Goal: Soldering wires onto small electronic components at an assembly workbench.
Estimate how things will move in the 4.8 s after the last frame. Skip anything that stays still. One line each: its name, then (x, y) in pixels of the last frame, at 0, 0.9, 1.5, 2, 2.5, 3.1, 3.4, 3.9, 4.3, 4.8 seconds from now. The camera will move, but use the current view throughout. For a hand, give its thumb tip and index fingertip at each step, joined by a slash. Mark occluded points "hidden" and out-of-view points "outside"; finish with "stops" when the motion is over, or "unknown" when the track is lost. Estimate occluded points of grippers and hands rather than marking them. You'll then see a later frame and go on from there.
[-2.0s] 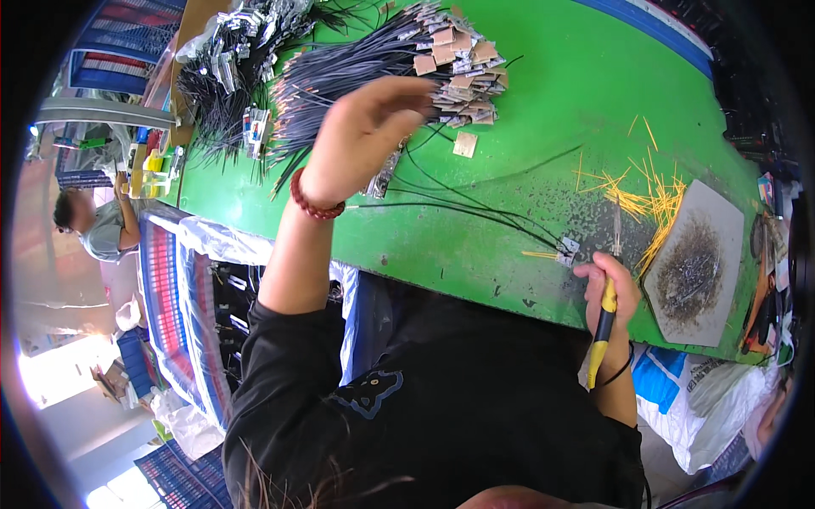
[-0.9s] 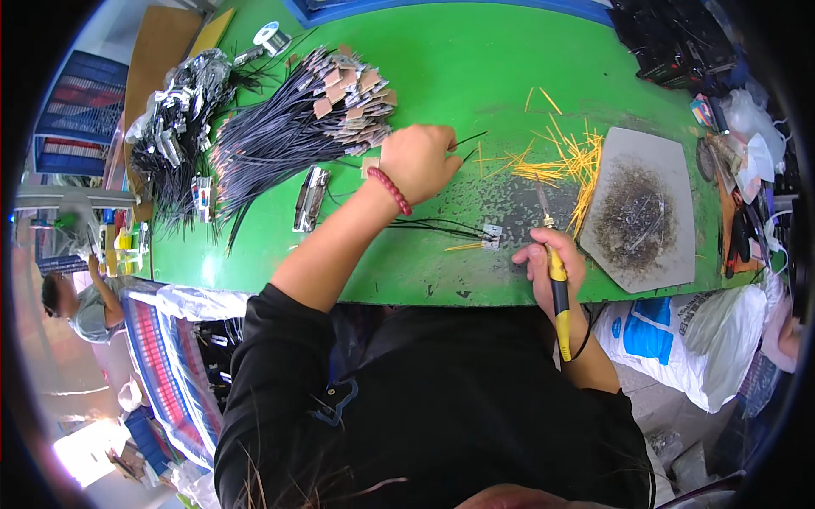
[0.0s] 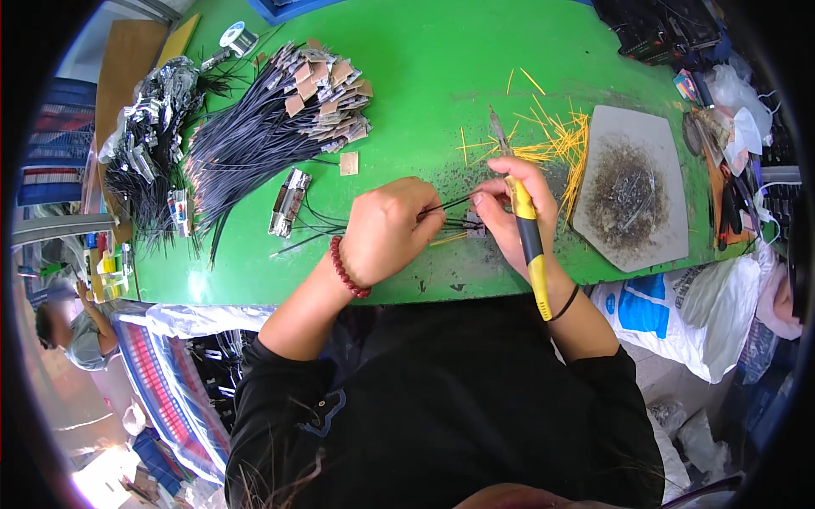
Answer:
yellow and black soldering iron: (525, 214) (521, 223) (531, 239) (530, 239) (529, 241) (527, 234) (503, 239) (495, 247) (618, 286) (660, 297)
left hand: (432, 212)/(426, 209) (453, 207)/(445, 198) (458, 221)/(452, 217) (457, 220)/(449, 217) (456, 222)/(448, 220) (457, 228)/(449, 226) (455, 230)/(448, 224) (462, 234)/(458, 229) (462, 230)/(461, 228) (457, 232)/(454, 232)
right hand: (473, 197)/(486, 161) (475, 205)/(482, 174) (486, 220)/(497, 192) (489, 221)/(495, 194) (490, 223)/(497, 196) (491, 215)/(492, 191) (486, 226)/(466, 213) (484, 234)/(473, 207) (613, 275)/(594, 239) (652, 272)/(654, 267)

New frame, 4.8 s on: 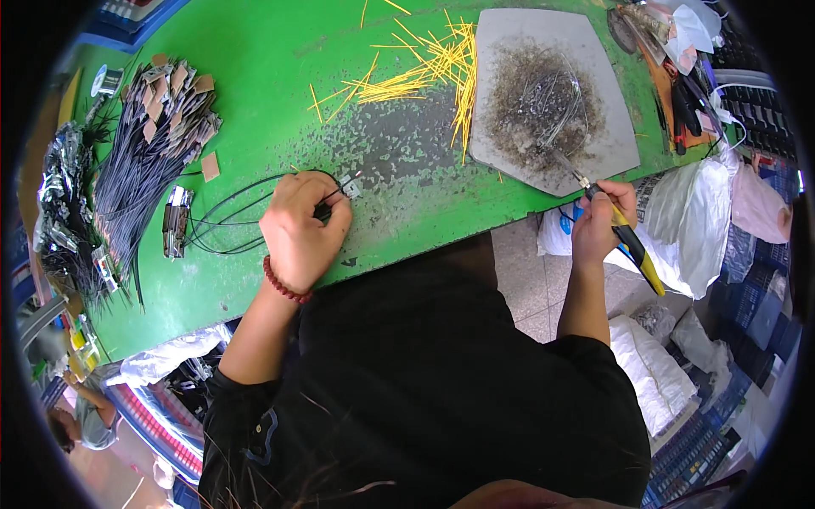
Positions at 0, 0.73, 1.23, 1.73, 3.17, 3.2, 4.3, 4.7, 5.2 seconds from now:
yellow and black soldering iron: (614, 219) (504, 216) (474, 217) (476, 216) (468, 210) (468, 210) (425, 157) (409, 187) (400, 193)
right hand: (597, 192)/(599, 185) (463, 205)/(468, 192) (428, 208)/(437, 196) (433, 205)/(440, 194) (421, 202)/(429, 192) (421, 202)/(429, 192) (375, 160)/(372, 127) (367, 177)/(360, 151) (362, 184)/(346, 162)

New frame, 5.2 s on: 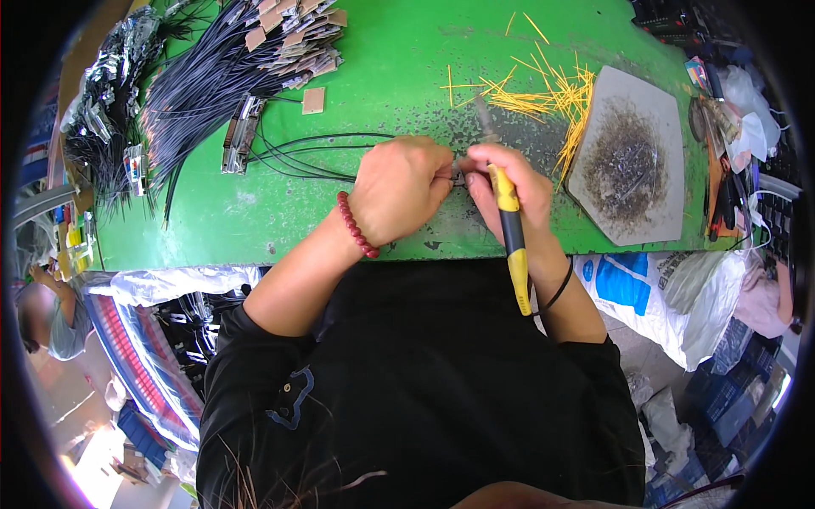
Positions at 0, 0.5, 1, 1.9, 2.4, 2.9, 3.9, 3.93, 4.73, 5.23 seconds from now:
yellow and black soldering iron: (507, 199) (527, 196) (561, 231) (561, 231) (561, 231) (561, 230) (562, 223) (562, 222) (485, 187) (520, 170)
small circuit board with black wires and chrome piece: (458, 171) (455, 168) (457, 171) (456, 170) (457, 171) (456, 170) (456, 169) (456, 168) (440, 172) (410, 180)
left hand: (442, 181)/(436, 175) (443, 175)/(436, 174) (442, 176)/(433, 177) (443, 174)/(433, 178) (439, 176)/(433, 176) (441, 168)/(429, 169) (442, 165)/(430, 169) (442, 165)/(430, 168) (322, 161)/(309, 118) (363, 189)/(359, 140)
right hand: (469, 177)/(471, 152) (491, 170)/(497, 143) (526, 208)/(533, 196) (523, 210)/(536, 202) (525, 211)/(537, 204) (523, 208)/(534, 200) (522, 203)/(535, 195) (522, 203)/(535, 194) (466, 181)/(451, 157) (495, 156)/(493, 130)

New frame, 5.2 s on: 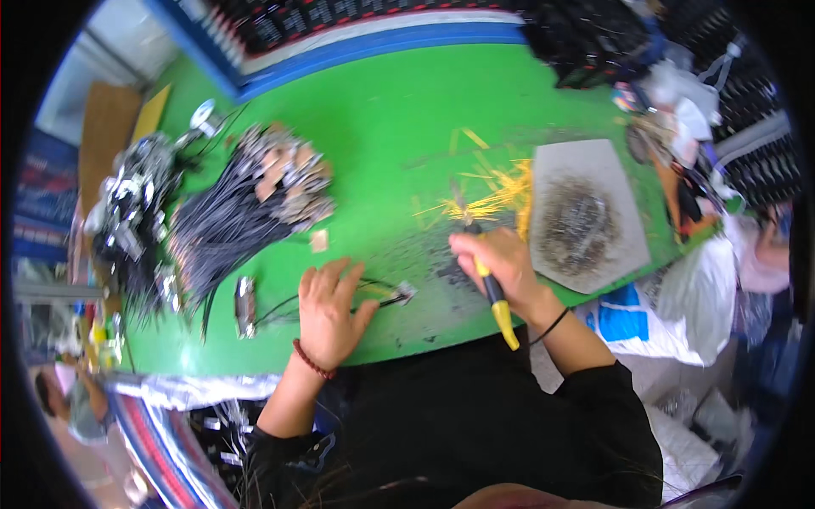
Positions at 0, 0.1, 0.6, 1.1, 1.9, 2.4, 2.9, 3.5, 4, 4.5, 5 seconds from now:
yellow and black soldering iron: (483, 267) (540, 235) (583, 81) (577, 66) (491, 197) (467, 178) (476, 173) (483, 276) (483, 286) stops
small circuit board with black wires and chrome piece: (404, 293) (401, 292) (441, 294) stops
black plastic housing with handle: (563, 41) (563, 41) (562, 28) (497, 20) (368, 205) (394, 186) (405, 193) (401, 209) stops
left hand: (370, 304)/(361, 268) (392, 310)/(390, 275) (434, 305)/(443, 292) (434, 270)/(433, 236) (317, 221)/(358, 156) (380, 247)/(373, 207) (414, 249)/(411, 222) (432, 283)/(432, 276) (429, 282)/(426, 281) stops
right hand: (463, 261)/(455, 244) (513, 223)/(511, 196) (584, 77)/(574, 68) (568, 71)/(555, 52) (463, 189)/(439, 167) (461, 163)/(461, 171) (464, 164)/(451, 164) (450, 272)/(458, 256) (454, 278)/(457, 265) stops

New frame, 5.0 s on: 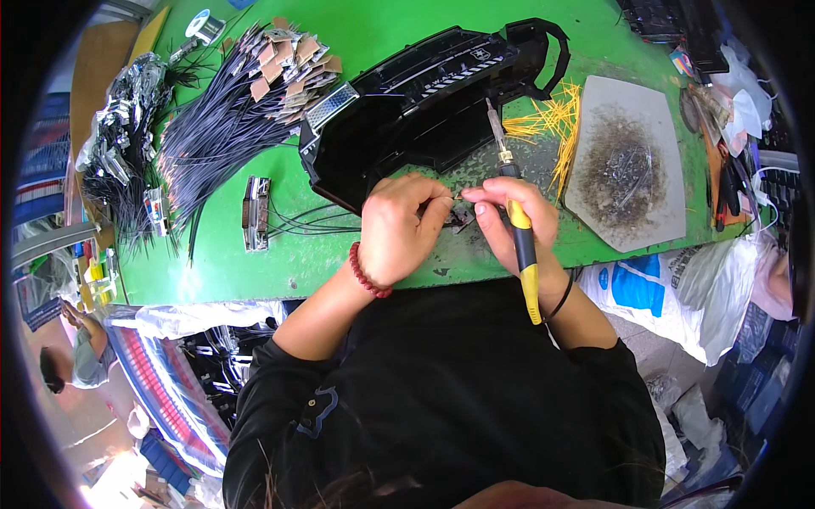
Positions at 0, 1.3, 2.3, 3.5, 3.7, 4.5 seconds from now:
yellow and black soldering iron: (518, 216) (512, 219) (509, 206) (483, 218) stops
right hand: (480, 203)/(488, 182) (477, 208)/(483, 193) (470, 197)/(480, 174) (468, 219)/(458, 195) (470, 219)/(467, 195) (469, 216)/(467, 183)

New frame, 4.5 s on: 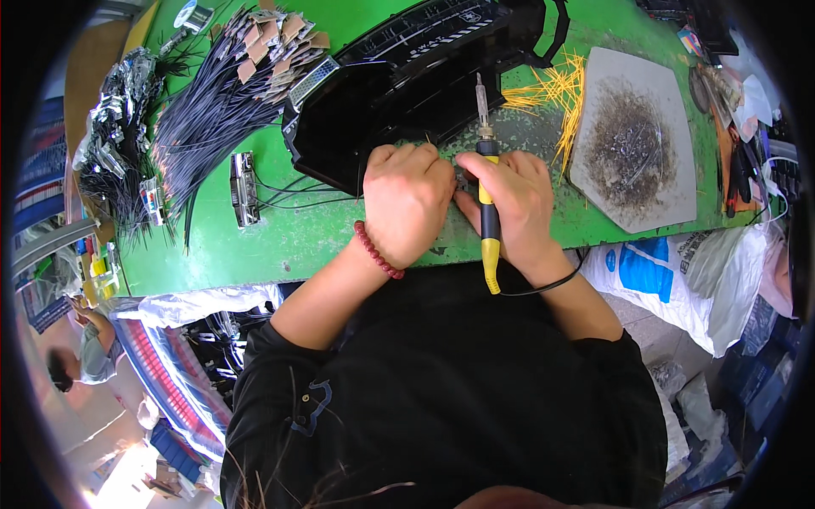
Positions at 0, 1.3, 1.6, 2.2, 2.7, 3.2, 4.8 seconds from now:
yellow and black soldering iron: (486, 191) (669, 262) (657, 255) (561, 220) (569, 226) (563, 228) (564, 231)
right hand: (468, 192)/(464, 157) (660, 239)/(662, 231) (643, 235)/(642, 225) (530, 207)/(533, 196) (539, 212)/(542, 200) (532, 216)/(538, 206) (531, 216)/(537, 204)

